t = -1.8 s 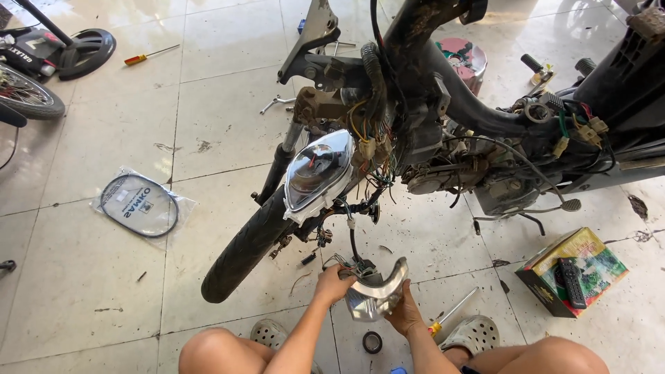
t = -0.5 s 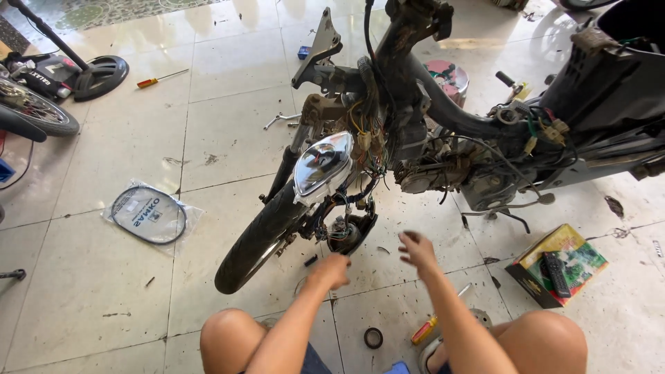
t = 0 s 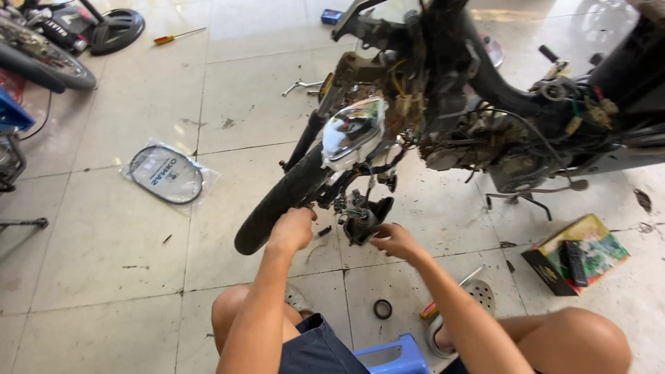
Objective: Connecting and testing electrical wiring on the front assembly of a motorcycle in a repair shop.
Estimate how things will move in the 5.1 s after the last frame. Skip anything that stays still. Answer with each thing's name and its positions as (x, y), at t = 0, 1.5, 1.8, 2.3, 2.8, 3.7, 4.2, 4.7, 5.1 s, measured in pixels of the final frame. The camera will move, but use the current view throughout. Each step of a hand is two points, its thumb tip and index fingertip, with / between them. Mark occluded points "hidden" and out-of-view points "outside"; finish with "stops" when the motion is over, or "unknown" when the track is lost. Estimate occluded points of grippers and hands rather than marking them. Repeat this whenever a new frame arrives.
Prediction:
small black wired switch: hidden (372, 243) (380, 239) (392, 236) (398, 231) (387, 254) (382, 259) (381, 257) (387, 252)
left hand: (304, 226)/(315, 221) (366, 228)/(369, 220) (376, 228)/(381, 227) (384, 239)/(385, 226) (381, 223)/(391, 228) (383, 248)/(381, 246) (379, 253)/(374, 254) (383, 255)/(376, 251) (388, 247)/(380, 249)
right hand: (370, 237)/(373, 228) (369, 265)/(369, 241) (388, 241)/(383, 231) (384, 247)/(389, 223) (406, 236)/(396, 222) (391, 260)/(386, 244) (383, 270)/(388, 254) (382, 266)/(386, 251) (390, 262)/(392, 245)

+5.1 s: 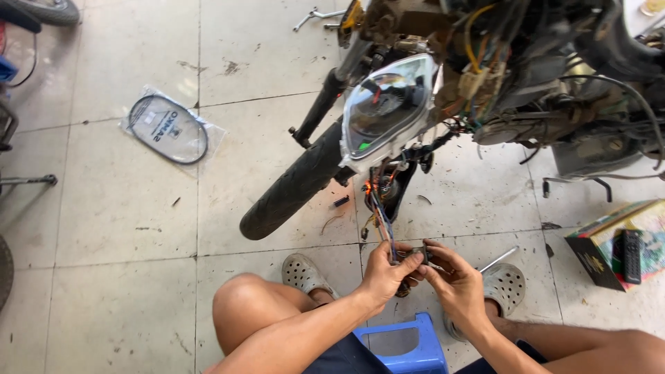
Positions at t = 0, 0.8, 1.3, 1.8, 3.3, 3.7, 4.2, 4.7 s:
small black wired switch: (419, 257) (423, 250) (429, 261) (434, 264) (435, 261) (437, 260) (444, 251) (464, 243)
left hand: (421, 253)/(410, 251) (423, 250)/(413, 246) (430, 259)/(420, 251) (433, 263)/(424, 252) (433, 262)/(426, 251) (434, 261)/(426, 249) (403, 233)/(393, 228) (361, 204)/(348, 193)
right hand: (421, 270)/(425, 248) (424, 267)/(429, 246) (442, 264)/(437, 255) (448, 259)/(433, 250) (450, 261)/(436, 246) (456, 256)/(439, 243) (456, 256)/(445, 242) (480, 248)/(464, 232)

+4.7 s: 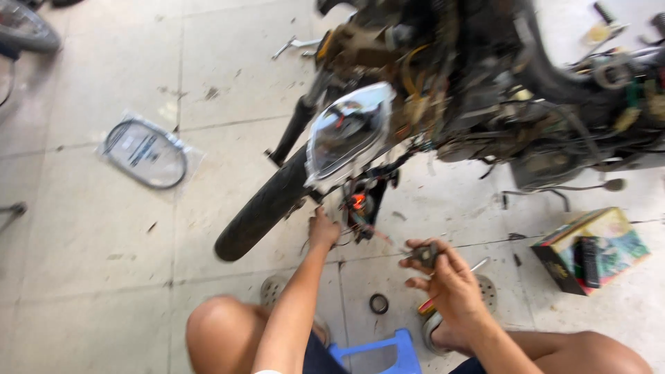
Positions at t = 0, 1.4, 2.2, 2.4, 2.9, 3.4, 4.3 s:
small black wired switch: (424, 255) (441, 232) (426, 242) (420, 248) (403, 251) (402, 249) (416, 242)
small wired amber indicator bulbs: (359, 201) (370, 256) (378, 255) (380, 253) (383, 256) (379, 254) (372, 256)
left hand: (337, 222)/(324, 213) (373, 242)/(380, 244) (374, 240)/(376, 239) stops
right hand: (438, 259)/(424, 244) (454, 235)/(438, 221) (437, 247)/(420, 227) (416, 255)/(409, 237) (393, 260)/(393, 239) (398, 255)/(390, 240) (421, 238)/(404, 234)

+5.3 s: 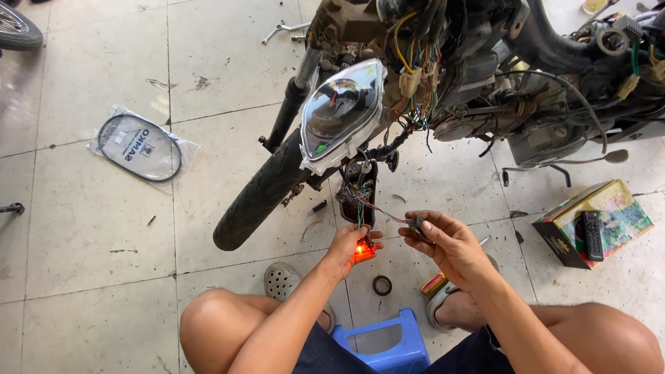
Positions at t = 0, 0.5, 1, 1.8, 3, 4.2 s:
small black wired switch: (418, 226) (405, 241) (395, 251) (406, 238) (405, 231) (405, 228)
left hand: (365, 227)/(368, 227) (363, 229)/(367, 229) (365, 228)/(368, 225) (379, 239)/(379, 233) (375, 224)/(377, 221) (367, 222)/(348, 202)
right hand: (424, 225)/(412, 213) (410, 239)/(402, 230) (396, 251)/(388, 236) (409, 238)/(400, 222) (411, 232)/(399, 217) (409, 239)/(404, 213)

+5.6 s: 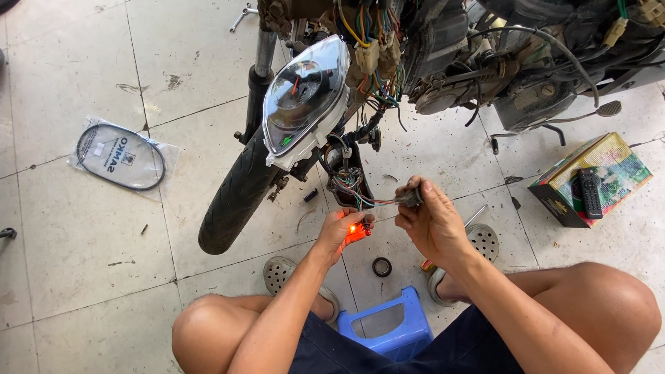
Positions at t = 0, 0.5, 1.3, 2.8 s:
small wired amber indicator bulbs: (357, 228) (364, 230) (368, 227) (367, 217)
right hand: (428, 184)/(411, 184) (427, 184)/(402, 186) (423, 188)/(399, 195) (432, 185)/(410, 182)

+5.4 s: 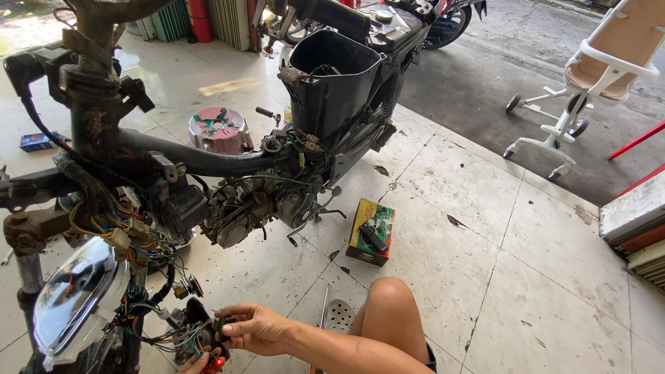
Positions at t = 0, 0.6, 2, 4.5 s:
small black wired switch: (220, 327) (217, 329) (206, 339) hidden
left hand: (206, 352)/(213, 348) (205, 351)/(209, 348) (188, 340)/(212, 343) unknown
right hand: (226, 328)/(217, 316) (220, 327)/(214, 313) (213, 336)/(206, 324) (218, 308)/(207, 305)

